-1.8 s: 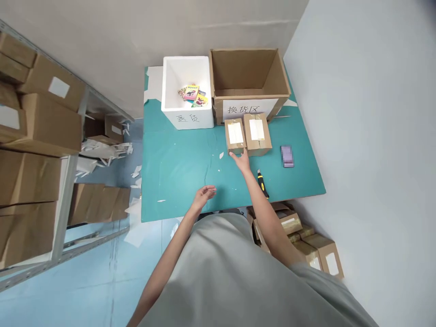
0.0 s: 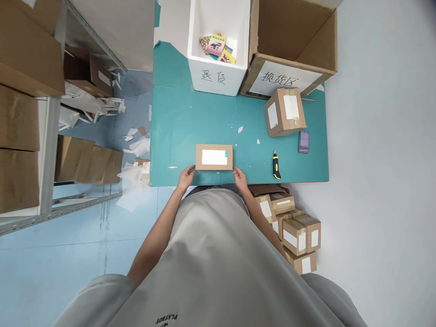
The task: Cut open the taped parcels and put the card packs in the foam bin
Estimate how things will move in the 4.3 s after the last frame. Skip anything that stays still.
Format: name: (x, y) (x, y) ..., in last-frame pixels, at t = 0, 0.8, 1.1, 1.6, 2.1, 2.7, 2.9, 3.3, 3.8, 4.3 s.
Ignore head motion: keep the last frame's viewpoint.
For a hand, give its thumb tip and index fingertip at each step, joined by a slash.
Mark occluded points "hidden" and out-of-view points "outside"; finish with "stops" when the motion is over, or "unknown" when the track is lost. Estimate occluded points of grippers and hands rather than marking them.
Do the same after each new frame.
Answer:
small narrow cardboard parcel: (214, 157) (213, 162) (214, 162) (215, 160) (216, 162) (222, 161) (234, 168) (226, 160) (197, 162) (199, 161)
left hand: (196, 170)/(196, 165) (192, 165)/(193, 163) (200, 174)/(199, 168) (194, 166)/(196, 166) (196, 162)/(195, 160) (213, 168)/(212, 162) (244, 184)/(246, 176) (217, 167)/(215, 162) (177, 160)/(177, 166) unknown
right hand: (233, 168)/(231, 166) (237, 167)/(234, 163) (230, 172)/(228, 166) (234, 168)/(231, 167) (236, 162)/(234, 160) (244, 163)/(242, 163) (251, 164)/(247, 165) (244, 166)/(244, 164) (193, 179)/(191, 169) (199, 172)/(203, 161)

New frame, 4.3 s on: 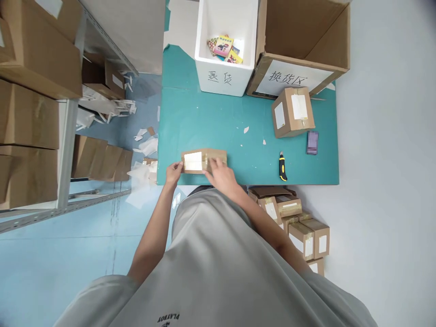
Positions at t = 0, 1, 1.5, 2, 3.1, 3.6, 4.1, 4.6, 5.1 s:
small narrow cardboard parcel: (204, 161) (220, 158) (222, 150) (221, 147) (228, 152) (228, 152) (221, 154) (221, 156) (224, 161)
larger taped cardboard parcel: (293, 112) (293, 112) (293, 112) (293, 112) (293, 112) (263, 103) stops
yellow and black utility knife: (282, 167) (282, 167) (282, 167) (282, 167) (282, 167) (282, 167) (276, 162) (249, 166) (239, 163)
right hand: (204, 171)/(208, 161) (237, 172)/(237, 172) (241, 152)/(240, 153) (242, 147)/(240, 149) (296, 127)/(307, 121) (265, 122)/(276, 115) (276, 162)/(277, 161) (247, 157)/(245, 159) (232, 163)/(233, 161)

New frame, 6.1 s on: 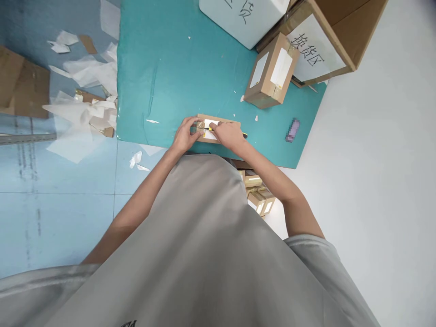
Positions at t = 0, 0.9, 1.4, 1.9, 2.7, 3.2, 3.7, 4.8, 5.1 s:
small narrow cardboard parcel: (218, 129) (222, 133) (209, 130) (230, 132) stops
yellow and black utility knife: (215, 130) (260, 141) (256, 144) (261, 135) (232, 147) (232, 149) (233, 150) (234, 163) (258, 152)
left hand: (205, 132)/(202, 121) (206, 131)/(201, 121) (182, 126)/(174, 115) (215, 130)/(217, 124) (221, 124)/(218, 121) stops
right hand: (212, 130)/(213, 128) (248, 142)/(245, 139) (239, 135)/(234, 137) (249, 130)/(247, 126) (222, 146)/(228, 133) (221, 145)/(225, 131) (221, 144)/(226, 130) (230, 161)/(232, 152) (252, 141)/(249, 137)

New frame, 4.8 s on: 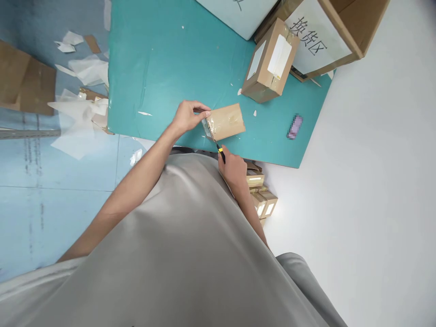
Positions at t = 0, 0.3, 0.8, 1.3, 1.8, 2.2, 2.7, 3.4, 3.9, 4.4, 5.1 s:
small narrow cardboard parcel: (225, 123) (224, 121) (223, 123) (220, 126) (220, 128) (219, 128) (219, 127) (219, 127) (204, 122) (219, 131) (220, 133)
yellow and black utility knife: (222, 153) (246, 142) (239, 145) (236, 145) (235, 149) (235, 154) (235, 148) (233, 153) (227, 143) (241, 146) (215, 135)
left hand: (211, 114)/(210, 112) (211, 112)/(212, 110) (221, 116)/(227, 113) (232, 126)/(237, 121) (232, 128)/(238, 122) (232, 129)/(239, 122) (232, 129)/(239, 122) (232, 129)/(236, 122) (188, 110)/(194, 99) (204, 134)/(200, 111) (205, 137)/(207, 119)
right hand: (222, 154)/(224, 144) (246, 132)/(244, 130) (241, 136)/(240, 134) (236, 141)/(237, 137) (234, 148)/(238, 143) (234, 152)/(237, 147) (235, 148)/(238, 143) (232, 155)/(234, 152) (227, 131)/(224, 135) (242, 139)/(240, 140) (213, 136)/(211, 132)

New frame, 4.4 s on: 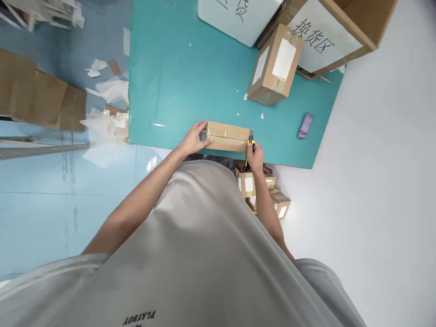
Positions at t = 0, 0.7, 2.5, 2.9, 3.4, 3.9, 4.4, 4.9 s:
yellow and black utility knife: (250, 150) (224, 141) (254, 139) (243, 149) (225, 147) (224, 156) (232, 164) (257, 147)
left hand: (213, 141)/(209, 120) (215, 143)/(216, 127) (211, 139)/(214, 126) (225, 129)/(222, 126) (223, 129)/(220, 127) (222, 131)/(220, 129) (225, 131)/(224, 130) (226, 152)/(221, 128)
right hand: (250, 143)/(249, 144) (222, 142)/(220, 138) (246, 139)/(249, 142) (240, 147)/(241, 139) (224, 149)/(226, 139) (225, 159)/(226, 150) (232, 168)/(232, 158) (254, 143)/(251, 145)

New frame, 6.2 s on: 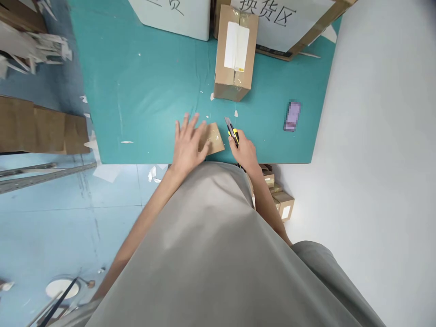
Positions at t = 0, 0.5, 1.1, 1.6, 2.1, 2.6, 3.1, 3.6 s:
yellow and black utility knife: (234, 137) (227, 142) (230, 153) (227, 148) (226, 146) (233, 156) (254, 138) (254, 143)
left hand: (212, 146)/(206, 122) (224, 152)/(220, 133) (223, 153)/(219, 134) (222, 153)/(219, 136) (222, 152)/(220, 136) (222, 154)/(220, 137) (190, 153)/(184, 133) (200, 162)/(188, 132)
right hand: (231, 138)/(233, 132) (228, 145)/(229, 129) (232, 158)/(233, 143) (229, 152)/(230, 136) (229, 153)/(230, 132) (236, 162)/(236, 148) (250, 140)/(258, 130) (225, 153)/(221, 131)

